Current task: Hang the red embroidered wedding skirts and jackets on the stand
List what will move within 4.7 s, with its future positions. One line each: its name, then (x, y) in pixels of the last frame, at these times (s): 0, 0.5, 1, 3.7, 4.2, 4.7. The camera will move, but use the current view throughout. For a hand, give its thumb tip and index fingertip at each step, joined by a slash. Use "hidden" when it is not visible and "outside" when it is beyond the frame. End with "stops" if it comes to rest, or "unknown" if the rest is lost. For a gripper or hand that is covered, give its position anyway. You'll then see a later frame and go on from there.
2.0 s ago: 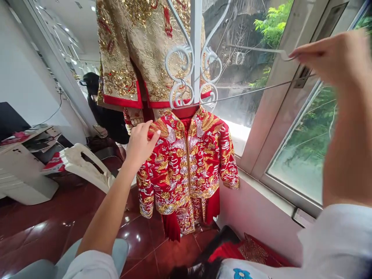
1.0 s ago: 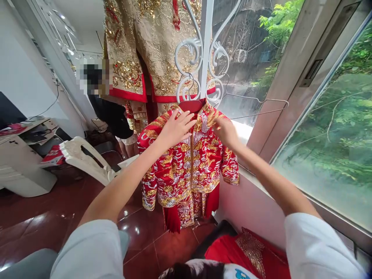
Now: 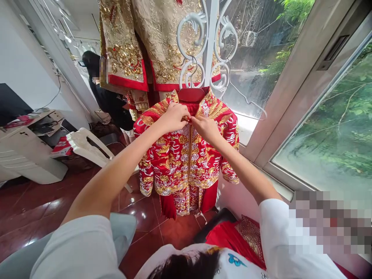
red embroidered jacket: (187, 151) (187, 148) (185, 149) hidden hidden (279, 231)
right hand: (194, 122)/(192, 121) (191, 124)/(192, 123) (196, 129)/(193, 132) unknown

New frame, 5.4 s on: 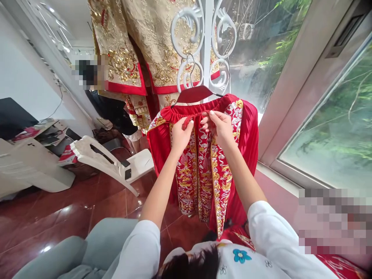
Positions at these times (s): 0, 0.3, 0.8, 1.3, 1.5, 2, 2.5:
red embroidered pleated skirt: (202, 163) (204, 162) (202, 155) (200, 158) (200, 157) (199, 157) (199, 153)
left hand: (193, 121)/(195, 119) (195, 126)/(194, 132) (173, 234)/(161, 242) (185, 151)/(187, 142) (193, 136)/(195, 126) (186, 138)/(184, 143) (189, 139)/(188, 143)
right hand: (209, 109)/(203, 117) (211, 110)/(200, 108) (203, 131)/(201, 135) (208, 130)/(196, 138) (205, 131)/(194, 139) (187, 140)/(187, 145) (195, 144)/(193, 148)

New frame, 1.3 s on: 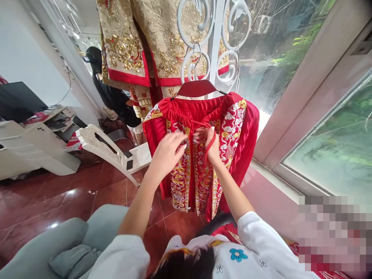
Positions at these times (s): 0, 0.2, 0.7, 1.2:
left hand: (184, 147)/(187, 138) (194, 133)/(197, 122) (186, 134)/(184, 139) (190, 135)/(188, 140)
right hand: (210, 127)/(197, 135) (207, 128)/(195, 136) (187, 135)/(187, 141) (195, 140)/(193, 144)

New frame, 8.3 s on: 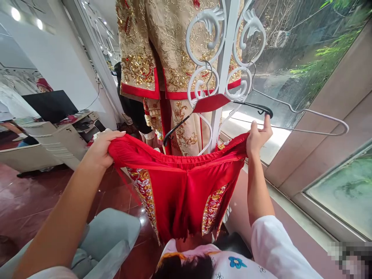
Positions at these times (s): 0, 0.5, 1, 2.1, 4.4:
red embroidered pleated skirt: (183, 186) (185, 188) (196, 187) (208, 186) (181, 167)
red and black hanger: (212, 103) (206, 104) (209, 105) (209, 104) (195, 103)
left hand: (125, 135)/(124, 135) (133, 140)/(130, 140) (139, 124)/(130, 128) (194, 111)/(190, 117) (226, 119)/(231, 122)
right hand: (254, 122)/(261, 115) (254, 116)/(248, 123) (261, 117)/(257, 129) (266, 126)/(258, 132) (237, 142)/(236, 133)

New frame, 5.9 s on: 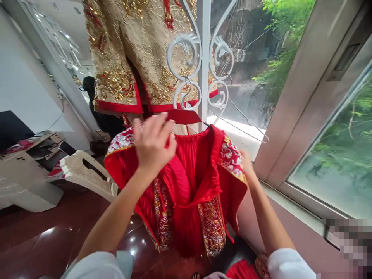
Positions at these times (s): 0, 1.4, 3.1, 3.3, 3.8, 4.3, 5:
red embroidered pleated skirt: hidden hidden (189, 183) (191, 184) (185, 185) (170, 187) (191, 177)

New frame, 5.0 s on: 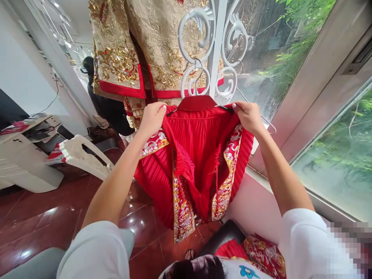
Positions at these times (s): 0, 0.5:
left hand: (165, 107)/(169, 114) (173, 108)/(172, 116)
right hand: (232, 104)/(228, 111) (221, 102)/(228, 111)

